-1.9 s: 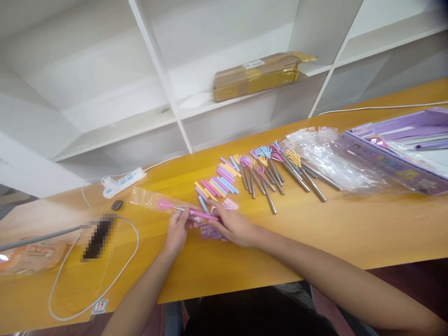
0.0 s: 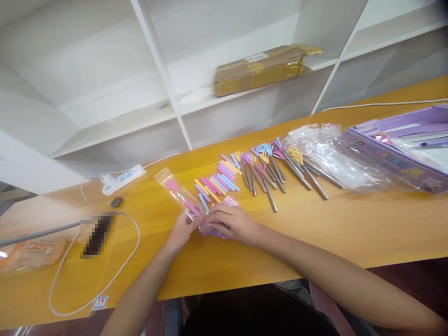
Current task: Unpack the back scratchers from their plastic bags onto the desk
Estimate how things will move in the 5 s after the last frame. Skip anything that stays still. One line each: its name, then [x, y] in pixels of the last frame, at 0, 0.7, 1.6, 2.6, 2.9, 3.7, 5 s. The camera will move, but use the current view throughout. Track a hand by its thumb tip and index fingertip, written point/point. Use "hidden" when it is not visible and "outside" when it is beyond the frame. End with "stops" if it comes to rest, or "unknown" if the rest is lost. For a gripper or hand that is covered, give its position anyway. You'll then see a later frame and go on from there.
pink back scratcher: [187, 203] [188, 204] [188, 207] [217, 255] [222, 275] [222, 281] [223, 283]
clear plastic bag: [183, 199] [182, 198] [181, 201] [218, 263] [222, 275] [222, 281] [223, 283]
pink label card: hidden hidden hidden [231, 202] [231, 202] [225, 203] [208, 212]
left hand: [204, 217]/[202, 210] [210, 225]/[207, 217] [208, 224]/[208, 220] [204, 219]/[207, 215] [209, 222]/[207, 217] [204, 216]/[207, 215] [201, 214]/[200, 211]
right hand: [210, 225]/[207, 225] [209, 219]/[207, 206] [208, 214]/[215, 223] [206, 231]/[212, 235] [210, 234]/[216, 234] [223, 204]/[226, 205] [213, 216]/[212, 209]

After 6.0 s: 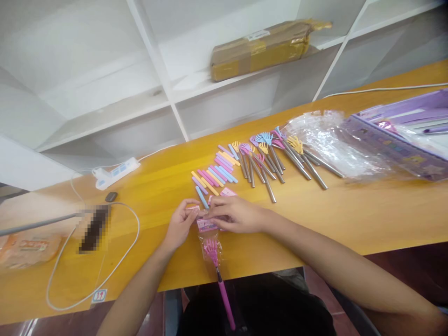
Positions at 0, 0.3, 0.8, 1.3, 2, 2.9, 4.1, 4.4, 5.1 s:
pink back scratcher: [219, 277] [220, 276] [219, 275] [220, 275] [221, 271] [222, 266] [224, 272] [265, 222] [368, 159]
clear plastic bag: [219, 277] [220, 276] [219, 275] [220, 275] [221, 271] [222, 269] [225, 274] [265, 222] [368, 159]
pink label card: [205, 222] [205, 223] [206, 222] [205, 223] [210, 222] [208, 219] [207, 214] [271, 162] [347, 126]
left hand: [199, 208]/[198, 205] [195, 206]/[193, 203] [195, 206]/[194, 203] [195, 206]/[193, 202] [203, 217]/[205, 206] [206, 213]/[212, 215] [203, 220]/[208, 215] [204, 225]/[210, 221] [211, 228]/[215, 226]
right hand: [213, 222]/[205, 223] [214, 218]/[206, 217] [214, 213]/[210, 213] [213, 217]/[207, 217] [210, 206]/[212, 207] [209, 215]/[210, 210] [216, 257]/[225, 256] [268, 211]/[266, 213] unknown

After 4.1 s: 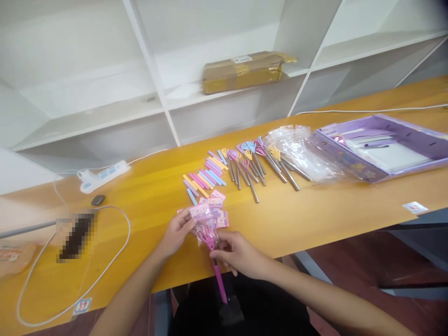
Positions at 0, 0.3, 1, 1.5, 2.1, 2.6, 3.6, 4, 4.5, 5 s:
pink back scratcher: [216, 263] [250, 215] [326, 165] [354, 147] [346, 145] stops
clear plastic bag: [216, 265] [250, 215] [326, 165] [354, 147] [346, 145] stops
pink label card: [200, 212] [254, 165] [311, 139] [329, 131] stops
light blue handle grip: [192, 197] [192, 197] [192, 197] [192, 197] [192, 197] [192, 197] [188, 201] [188, 196] [203, 202] [203, 204]
blue telescopic back scratcher: hidden hidden hidden hidden hidden [269, 156] [265, 155] [256, 144] [238, 176] [237, 177]
left hand: [196, 219]/[200, 215] [197, 224]/[202, 220] [203, 226]/[207, 225] [204, 226]/[207, 225] [186, 209]/[190, 213] [191, 209]/[197, 205] [188, 213]/[193, 209] [185, 209]/[187, 198] [189, 207]/[195, 207] [190, 206]/[197, 206]
right hand: [208, 252]/[216, 252] [252, 207]/[251, 209] unknown

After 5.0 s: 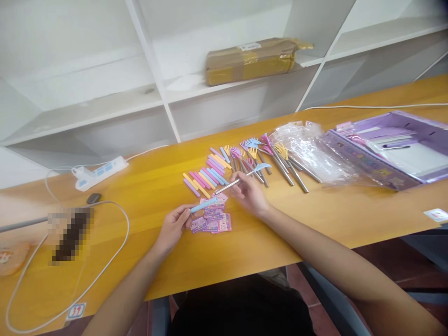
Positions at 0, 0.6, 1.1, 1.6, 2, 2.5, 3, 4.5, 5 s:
light blue handle grip: [204, 205] [204, 202] [204, 201] [202, 203] [203, 204] [205, 206] [207, 207] [195, 256] [201, 248]
blue telescopic back scratcher: [242, 178] [244, 178] [246, 175] [244, 178] [242, 179] [239, 185] [233, 187] [212, 226] [255, 197]
left hand: [190, 208]/[197, 207] [193, 208]/[196, 206] [194, 210]/[197, 219] [192, 210]/[195, 216] [192, 210]/[192, 224] [195, 212]/[195, 226] [198, 215]/[200, 222] [213, 239]/[210, 247] [217, 242]/[207, 249]
right hand: [238, 173]/[234, 182] [240, 172]/[234, 180] [238, 174]/[233, 182] [237, 176]/[232, 183] [234, 178]/[228, 188] [227, 188]/[219, 201] [252, 163]/[234, 175] [212, 215]/[198, 225] [295, 140]/[281, 158]

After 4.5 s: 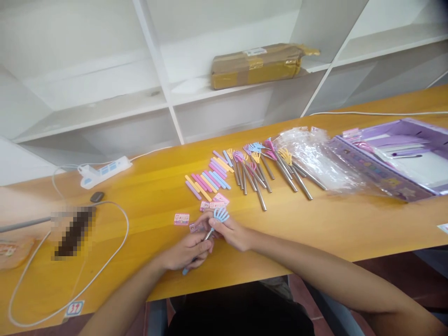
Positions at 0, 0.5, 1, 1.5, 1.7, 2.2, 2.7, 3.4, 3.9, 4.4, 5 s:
light blue handle grip: [194, 259] [200, 251] [203, 260] [206, 255] [201, 248] [199, 243] [199, 241] [204, 246] [208, 255] [208, 255] [201, 246]
blue telescopic back scratcher: [212, 230] [256, 202] [342, 187] [312, 180] [234, 197] [211, 219] [211, 218] [260, 194] [355, 170] [332, 171] [212, 223]
left hand: [213, 243]/[209, 251] [216, 246]/[206, 253] [220, 264]/[216, 265] [219, 252]/[208, 261] [211, 239]/[204, 250] [210, 233]/[202, 246] [209, 232]/[202, 243] [216, 255]/[204, 250] [219, 267]/[207, 261] [218, 265]/[207, 260] [218, 251]/[205, 248]
right hand: [212, 218]/[198, 228] [299, 145]/[284, 163] unknown

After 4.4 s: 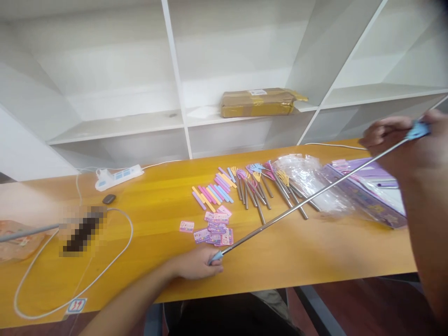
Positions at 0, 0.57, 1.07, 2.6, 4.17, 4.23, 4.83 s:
light blue handle grip: [212, 260] [207, 251] [207, 250] [206, 261] [197, 238] stops
blue telescopic back scratcher: [321, 191] [218, 229] [220, 229] [344, 200] [205, 211] stops
clear plastic bag: hidden hidden hidden hidden hidden [331, 186] [332, 166]
left hand: [221, 271]/[211, 265] [223, 256]/[210, 254] [221, 259]/[212, 254] [223, 281]/[206, 266] [212, 238]/[197, 238] [212, 237]/[197, 238] [211, 236]/[208, 226]
right hand: [422, 114]/[354, 136] [220, 211]/[204, 230] [224, 207]/[211, 228] outside/[413, 139] [336, 180]/[344, 186] [341, 179]/[344, 184] [334, 156]/[331, 160]

